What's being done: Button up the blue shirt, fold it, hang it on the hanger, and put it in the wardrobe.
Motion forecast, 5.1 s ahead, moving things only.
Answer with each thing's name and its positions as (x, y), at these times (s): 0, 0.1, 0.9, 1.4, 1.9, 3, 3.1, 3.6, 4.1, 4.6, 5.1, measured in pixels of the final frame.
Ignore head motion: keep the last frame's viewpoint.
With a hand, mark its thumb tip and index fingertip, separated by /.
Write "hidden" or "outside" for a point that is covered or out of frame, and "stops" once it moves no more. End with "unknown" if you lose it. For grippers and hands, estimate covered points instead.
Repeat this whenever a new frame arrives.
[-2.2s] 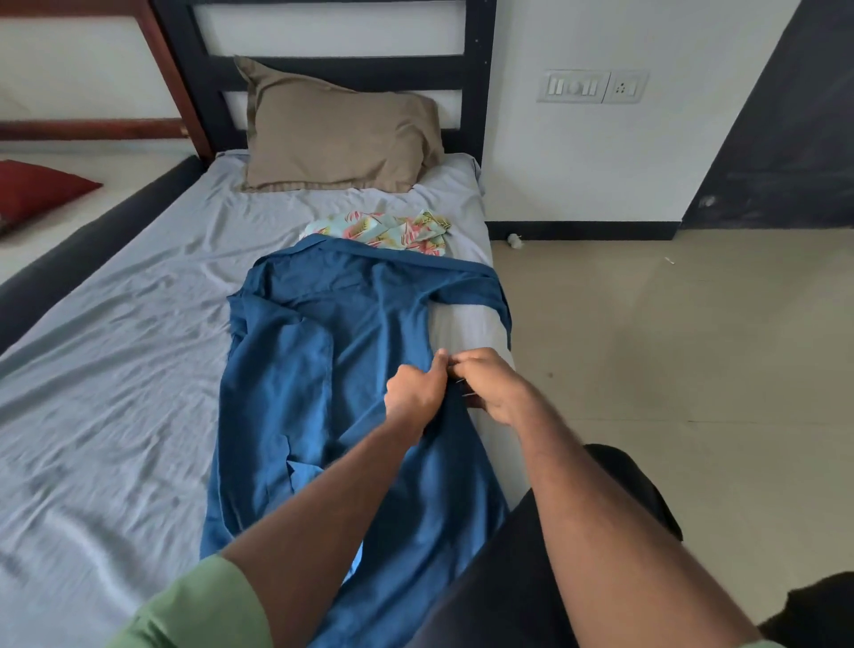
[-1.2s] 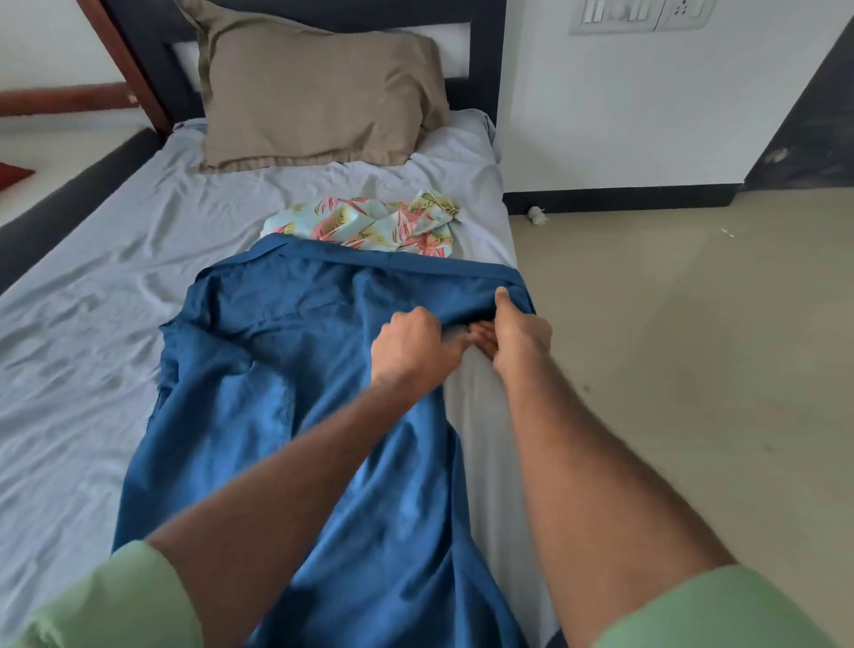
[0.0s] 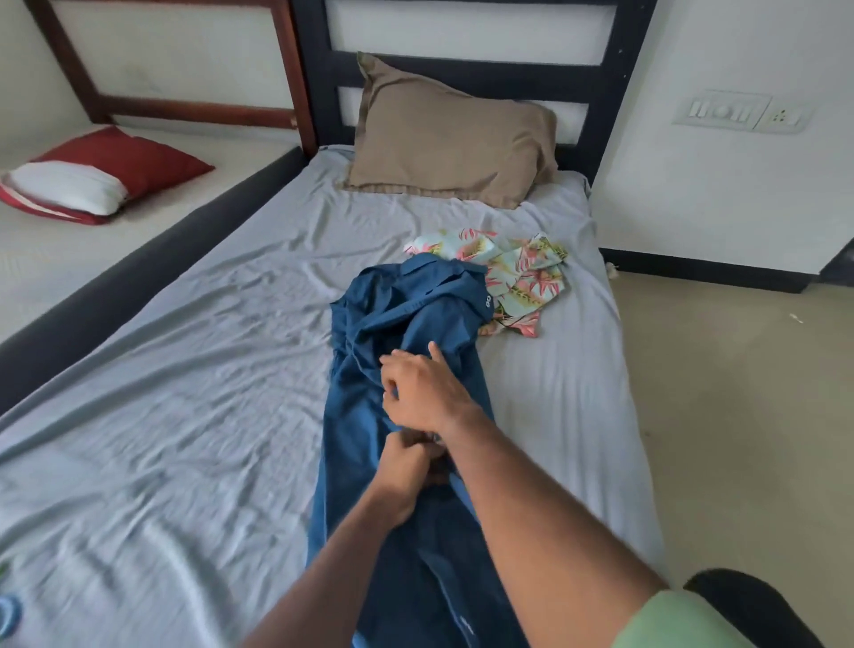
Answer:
blue long-sleeved shirt: (387, 428) (404, 419) (424, 501) (415, 508) (418, 426) (405, 437) (405, 435) (395, 427) (397, 422) (389, 430) (406, 470)
left hand: (438, 454)/(448, 448) (440, 449)/(443, 446) (442, 521)/(412, 507) (407, 439)/(379, 441) (434, 365)/(426, 360) (187, 328)/(232, 332) (177, 359)/(228, 366) (300, 408)/(282, 344) (68, 398)/(93, 396) (136, 299)/(143, 280) (360, 405)/(355, 438)
right hand: (392, 395)/(393, 394) (432, 383)/(434, 385) outside/(426, 623) (495, 436)/(481, 452) (504, 353)/(473, 340) (441, 379)/(437, 374) (447, 387)/(437, 383) (408, 385)/(396, 363) (419, 386)/(395, 358) (388, 357)/(389, 344) (457, 480)/(442, 436)

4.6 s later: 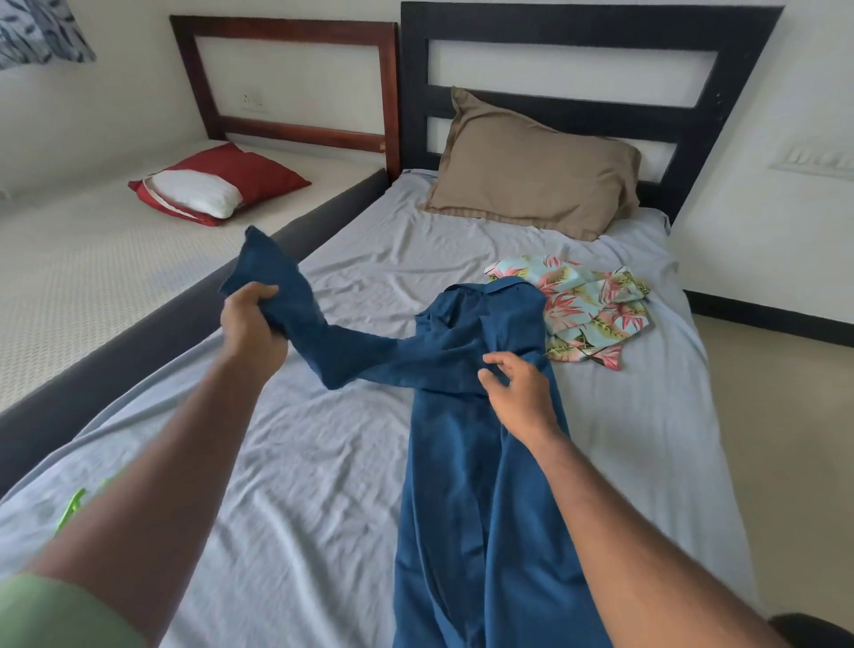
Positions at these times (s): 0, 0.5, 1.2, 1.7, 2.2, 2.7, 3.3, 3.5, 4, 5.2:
blue long-sleeved shirt: (474, 441) (493, 478) (502, 503) (499, 518) (493, 505) (489, 419) stops
left hand: (285, 293)/(287, 277) (478, 410)/(464, 440) (546, 572)/(500, 539) outside/(481, 613) outside (549, 587)/(532, 570) (764, 484)/(750, 498) outside outside unknown
right hand: (484, 370)/(484, 358) (554, 497)/(537, 452) (586, 629)/(585, 627) outside (599, 647)/(607, 630) (573, 595)/(593, 561) (813, 480)/(845, 499) outside outside outside

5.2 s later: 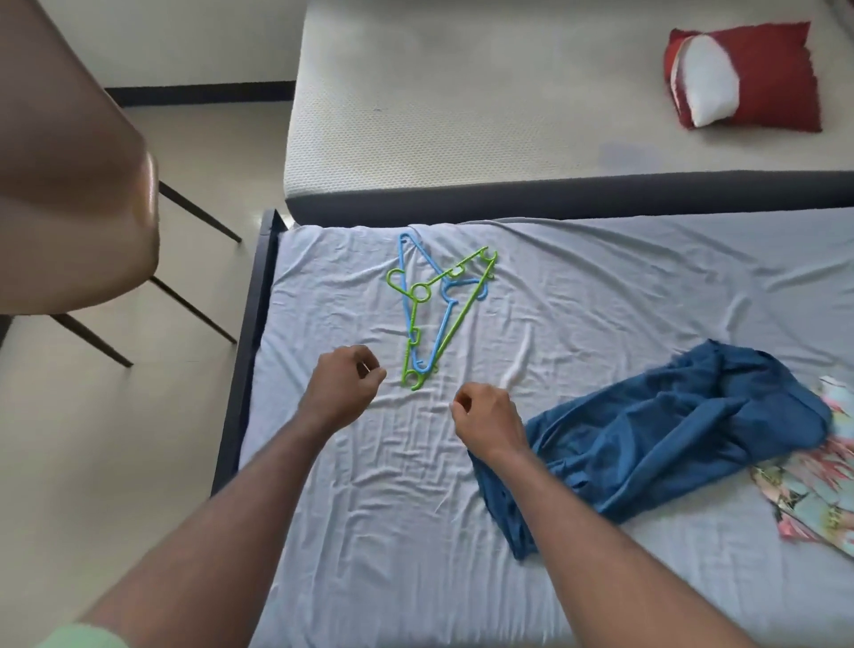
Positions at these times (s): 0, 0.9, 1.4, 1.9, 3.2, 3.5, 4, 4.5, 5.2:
blue long-sleeved shirt: (654, 434) (654, 434) (654, 434) (654, 434) (624, 427) (640, 423) (617, 440) (592, 447) (573, 439)
green plastic hanger: (438, 305) (444, 307) (454, 319) (510, 355) (675, 407) (678, 412) (665, 413) (632, 429) (661, 439)
left hand: (380, 371)/(377, 377) (405, 380)/(404, 385) (447, 396)/(444, 402) (520, 388)/(503, 384) (651, 413)/(666, 425) (656, 421)/(658, 419) (642, 420)/(645, 413) (617, 441)/(623, 432) (644, 450)/(650, 434)
right hand: (457, 401)/(456, 410) (429, 362)/(430, 360) (442, 395)/(456, 384) (508, 453)/(515, 448) (780, 408)/(789, 429) (792, 408)/(785, 398) (701, 433)/(683, 414) (601, 473)/(600, 468) (628, 465)/(638, 435)

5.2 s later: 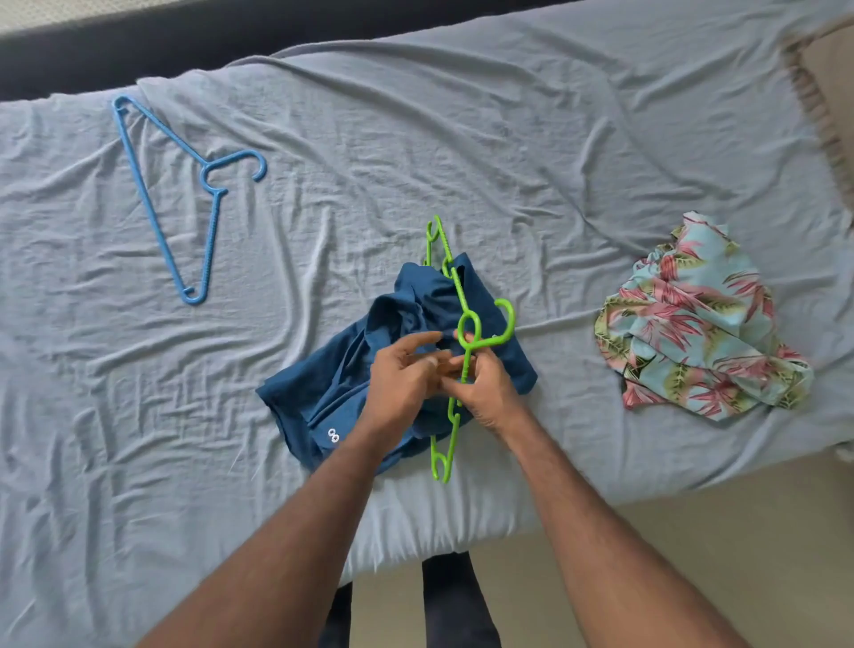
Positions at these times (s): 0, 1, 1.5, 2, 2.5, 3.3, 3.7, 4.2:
blue long-sleeved shirt: (387, 354) (414, 372) (400, 367) (308, 399) (228, 409) hidden hidden hidden
green plastic hanger: (458, 345) (489, 341) (481, 320) (384, 324) (213, 327) hidden hidden hidden
left hand: (435, 364)/(445, 340) (451, 298)/(430, 315) (364, 338)/(367, 323) (201, 424)/(203, 414) (165, 465)/(126, 447) unknown
right hand: (431, 381)/(447, 339) (497, 334)/(488, 334) (490, 304)/(477, 309) (395, 307)/(397, 318) (232, 320)/(250, 336) unknown

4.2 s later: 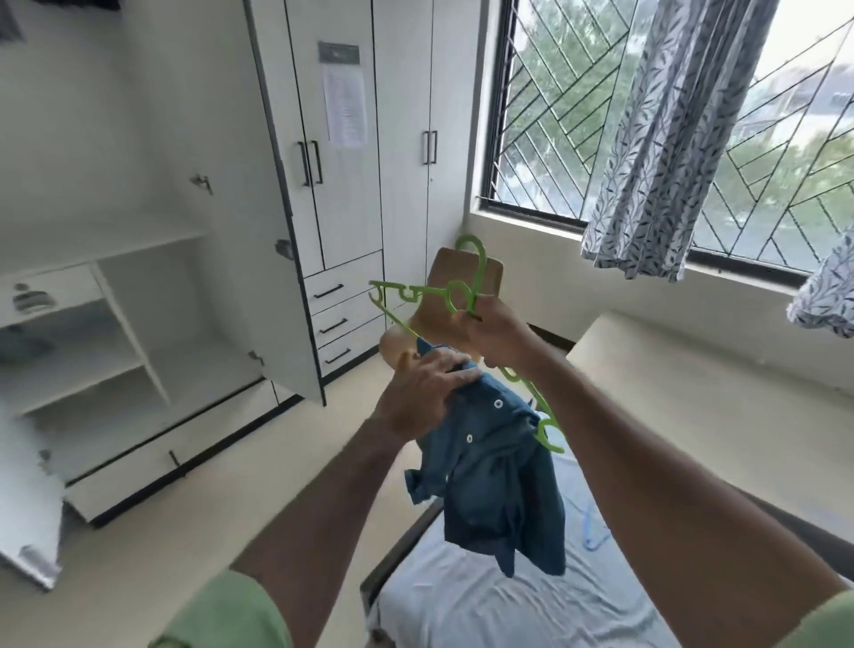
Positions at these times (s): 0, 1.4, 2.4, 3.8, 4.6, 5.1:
blue long-sleeved shirt: (491, 461) outside outside outside outside outside
green plastic hanger: (460, 327) outside outside outside outside outside
left hand: (448, 397)/(476, 372) outside outside outside outside outside
right hand: (460, 317)/(462, 330) outside outside outside outside (21, 4)/(31, 9)

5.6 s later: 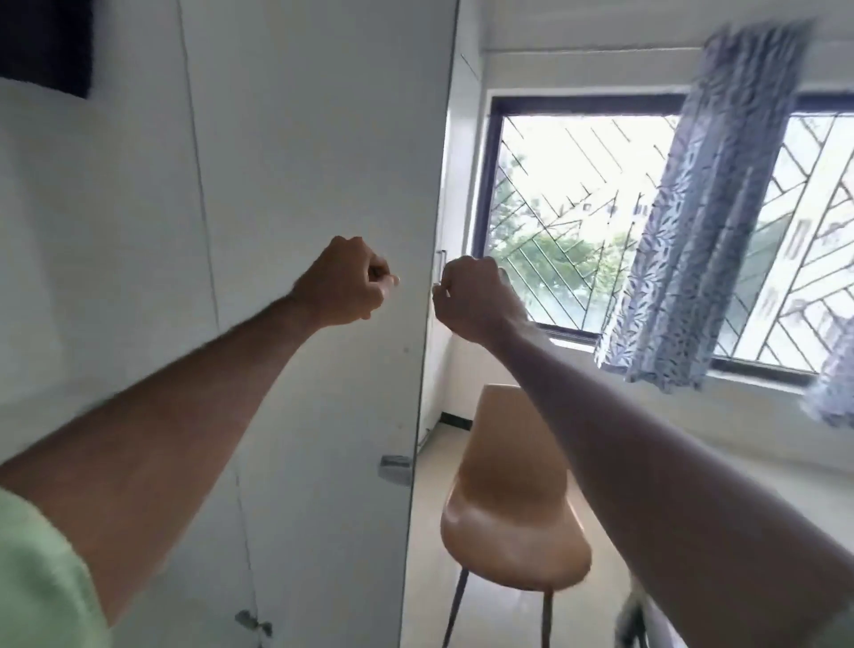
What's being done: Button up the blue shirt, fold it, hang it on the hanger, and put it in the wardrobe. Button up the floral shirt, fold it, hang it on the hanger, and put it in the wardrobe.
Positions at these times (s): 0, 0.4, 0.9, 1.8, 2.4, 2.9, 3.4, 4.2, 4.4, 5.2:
left hand: (387, 283)/(378, 302) (681, 429)/(677, 442) outside unknown
right hand: (439, 286)/(445, 291) (768, 491)/(774, 501) outside unknown

